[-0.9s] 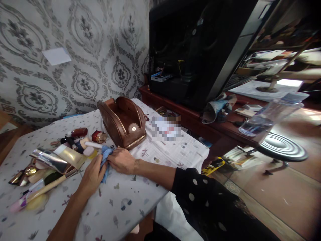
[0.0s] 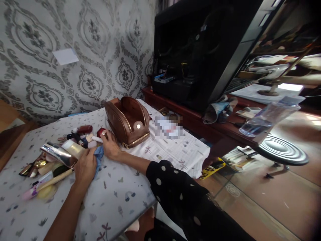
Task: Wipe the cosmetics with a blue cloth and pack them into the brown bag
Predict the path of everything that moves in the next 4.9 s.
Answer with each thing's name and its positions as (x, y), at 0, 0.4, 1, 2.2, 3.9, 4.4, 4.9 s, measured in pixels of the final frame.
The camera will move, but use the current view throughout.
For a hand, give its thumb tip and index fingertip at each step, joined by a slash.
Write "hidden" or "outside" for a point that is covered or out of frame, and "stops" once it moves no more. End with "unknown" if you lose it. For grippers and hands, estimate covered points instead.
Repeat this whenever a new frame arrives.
blue cloth: (99, 157) (99, 157) (100, 151) (75, 154) hidden (92, 156) (90, 153)
red perfume bottle with gold cap: (102, 133) (102, 132) (101, 133) (103, 142) (102, 143) (100, 144) (103, 144)
shiny silver cosmetic tube: (58, 153) (58, 153) (58, 153) (11, 168) hidden (6, 201) (6, 201)
left hand: (93, 155)/(96, 148) (98, 153)/(99, 149) (98, 153)/(98, 149) (62, 150)/(66, 145) unknown
right hand: (104, 146)/(100, 135) (102, 141)/(102, 130) (100, 135)/(104, 132) (104, 146)/(104, 136) (103, 146)/(103, 137) (102, 149)/(100, 138) (103, 145)/(107, 135)

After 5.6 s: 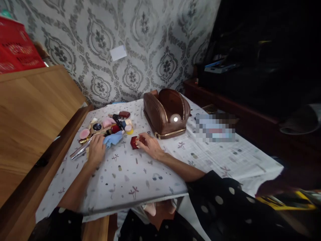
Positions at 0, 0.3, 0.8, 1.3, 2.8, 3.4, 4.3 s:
blue cloth: (113, 139) (129, 138) (131, 133) (138, 142) (137, 136) (133, 137) (136, 141)
red perfume bottle with gold cap: (136, 142) (136, 142) (137, 142) (144, 141) (141, 142) (140, 143) (139, 144)
left hand: (106, 141)/(109, 140) (126, 137)/(130, 136) (129, 130)/(131, 130) (140, 145)/(139, 140) (143, 144)/(140, 136) (135, 137)/(135, 139) (140, 145)/(138, 137)
right hand: (137, 141)/(138, 136) (137, 142)/(137, 136) (136, 147)/(137, 134) (138, 146)/(139, 139) (140, 151)/(140, 130) (137, 149)/(137, 134) (135, 152)/(135, 144)

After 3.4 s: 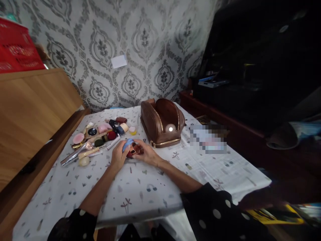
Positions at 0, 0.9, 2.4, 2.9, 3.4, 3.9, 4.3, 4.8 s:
blue cloth: (128, 145) (130, 148) (130, 143) (137, 145) (133, 147) (127, 150) (128, 149) (130, 145)
red perfume bottle with gold cap: (134, 151) (133, 152) (136, 144) (136, 147) (136, 149) (134, 149) (135, 148) (136, 147)
left hand: (129, 145)/(129, 146) (134, 153)/(133, 144) (128, 144)/(130, 136) (135, 147)/(136, 140) (133, 144)/(133, 139) (128, 142)/(128, 148) (131, 143)/(129, 149) (137, 148)/(133, 141)
right hand: (131, 157)/(132, 141) (129, 160)/(130, 152) (131, 153)/(134, 140) (132, 153)/(133, 141) (132, 155)/(132, 145) (131, 157)/(130, 143) stops

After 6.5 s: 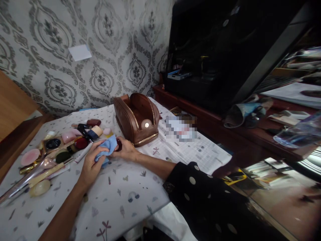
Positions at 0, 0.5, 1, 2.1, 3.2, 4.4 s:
blue cloth: (107, 149) (102, 148) (102, 148) (104, 151) (95, 158) (100, 152)
red perfume bottle with gold cap: (118, 145) (115, 145) (115, 148) (114, 150) (109, 152) (111, 150)
left hand: (106, 153)/(109, 153) (103, 149)/(104, 145) (108, 151)/(106, 142) (101, 148)/(106, 145) (99, 152)/(101, 149) (101, 155)/(104, 150)
right hand: (107, 157)/(111, 143) (107, 156)/(111, 142) (106, 159)/(109, 147) (107, 158)/(108, 145) (109, 153)/(105, 141) (107, 156)/(107, 145)

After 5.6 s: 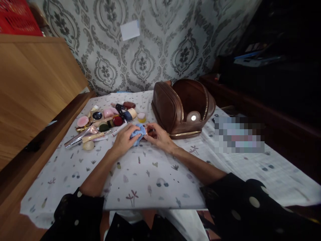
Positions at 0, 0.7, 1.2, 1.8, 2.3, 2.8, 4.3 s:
blue cloth: (139, 134) (136, 138) (139, 138) (137, 136) (139, 138) (138, 137) (147, 131)
red perfume bottle with gold cap: (148, 133) (146, 133) (146, 129) (147, 134) (149, 138) (147, 135) (152, 126)
left hand: (139, 133)/(141, 131) (139, 134)/(138, 133) (141, 138)/(140, 136) (139, 133)/(139, 131) (143, 139)/(142, 132) (140, 133)/(141, 131) (144, 138)/(150, 135)
right hand: (144, 136)/(145, 127) (145, 133)/(144, 126) (146, 130)/(145, 126) (144, 134)/(144, 127) (146, 129)/(147, 135) (144, 132)/(144, 127) (154, 124)/(152, 130)

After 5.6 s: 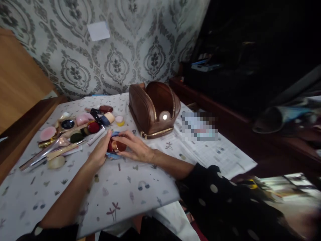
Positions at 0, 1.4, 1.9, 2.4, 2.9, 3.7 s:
blue cloth: (113, 153) (114, 145) (114, 146) (115, 146) (115, 146) (119, 131)
red perfume bottle with gold cap: (117, 145) (159, 80) hidden hidden hidden hidden
left hand: (113, 129)/(119, 137) (115, 132)/(112, 141) (115, 134)/(113, 139) (117, 135)/(112, 143) (116, 135)/(113, 142) (123, 125)/(120, 121)
right hand: (118, 154)/(112, 140) (160, 85)/(164, 70) (144, 99)/(144, 96) unknown

